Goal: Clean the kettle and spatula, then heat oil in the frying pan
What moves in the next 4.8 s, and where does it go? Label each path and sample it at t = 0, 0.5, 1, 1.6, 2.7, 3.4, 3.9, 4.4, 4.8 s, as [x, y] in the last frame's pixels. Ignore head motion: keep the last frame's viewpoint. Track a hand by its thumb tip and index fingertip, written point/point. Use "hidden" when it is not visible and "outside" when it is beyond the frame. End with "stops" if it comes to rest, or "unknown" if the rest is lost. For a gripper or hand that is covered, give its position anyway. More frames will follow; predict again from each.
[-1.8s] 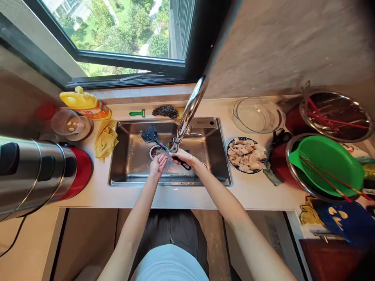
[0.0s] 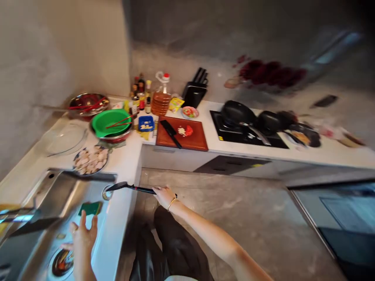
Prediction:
black slotted spatula: [136, 188] [281, 155] [278, 127] hidden hidden hidden hidden hidden hidden
right hand: [156, 195]/[153, 192] [298, 177]/[292, 165] [281, 130]/[280, 130] [357, 213]/[354, 208] unknown

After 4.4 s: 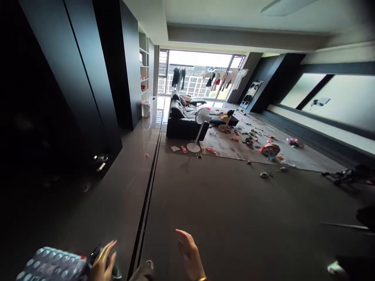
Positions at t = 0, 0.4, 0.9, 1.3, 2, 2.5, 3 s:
tall dark cabinet door: [134, 70] [134, 70] [134, 70] [134, 70] [134, 70] [146, 65] [144, 68]
left hand: [129, 227]/[134, 221] [168, 140]/[170, 138] [147, 129]/[147, 131] [165, 97]/[165, 97] [149, 92]/[149, 93] [151, 85]/[150, 85] [147, 81]/[146, 82]
right hand: [182, 240]/[179, 227] [199, 160]/[199, 160] [170, 115]/[168, 113] [177, 109]/[177, 110] [155, 86]/[154, 84] [147, 82]/[145, 79] [148, 82]/[147, 78]

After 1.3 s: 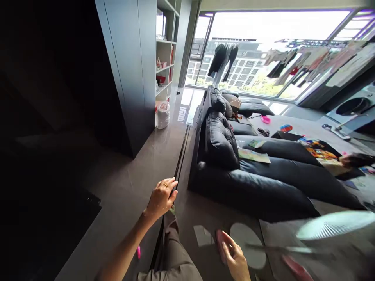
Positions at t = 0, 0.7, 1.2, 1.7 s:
tall dark cabinet door: [148, 70] [148, 70] [158, 44] [157, 49]
left hand: [174, 191]/[177, 183] [151, 112]/[151, 113] [162, 89]/[161, 89] [156, 80]/[154, 81]
right hand: [222, 240]/[220, 232] [167, 96]/[166, 90] [156, 82]/[153, 76] [159, 80]/[156, 74]

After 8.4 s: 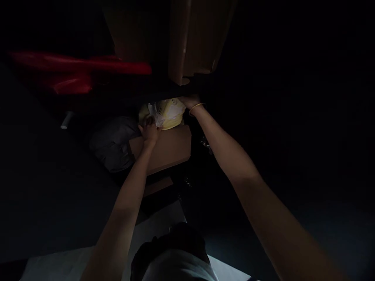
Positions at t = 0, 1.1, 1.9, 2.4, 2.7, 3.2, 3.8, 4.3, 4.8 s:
tall dark cabinet door: [299, 164] [299, 164] [194, 164] [155, 164] hidden hidden hidden hidden hidden
yellow pack of cleaning towels: [167, 112] [204, 252] outside outside hidden hidden hidden hidden hidden
left hand: [160, 126]/[154, 118] [158, 232]/[167, 217] outside unknown

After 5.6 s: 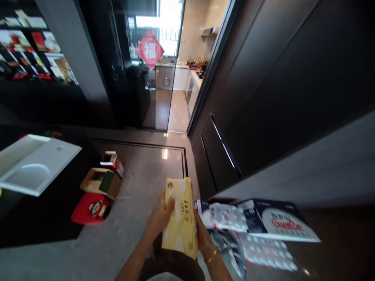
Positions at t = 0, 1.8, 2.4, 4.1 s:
yellow pack of cleaning towels: [179, 216] [197, 79] [196, 66] [193, 58]
left hand: [175, 190]/[170, 181] [193, 79]/[194, 79] [190, 64]/[190, 63] [190, 57]/[190, 60]

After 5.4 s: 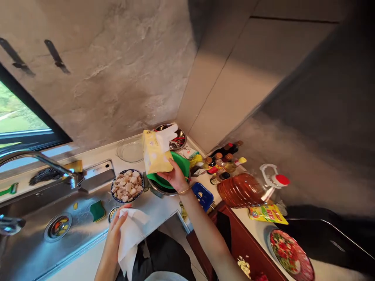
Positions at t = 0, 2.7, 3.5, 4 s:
yellow pack of cleaning towels: [157, 151] [374, 175] [192, 140] [192, 146]
white towel sheet: [131, 237] [209, 263] [154, 217] [161, 212]
left hand: [128, 209]/[129, 200] [212, 233]/[208, 228] [156, 195]/[158, 196] [164, 189]/[164, 188]
right hand: [170, 160]/[167, 157] [347, 188]/[328, 176] [200, 145]/[199, 148] unknown

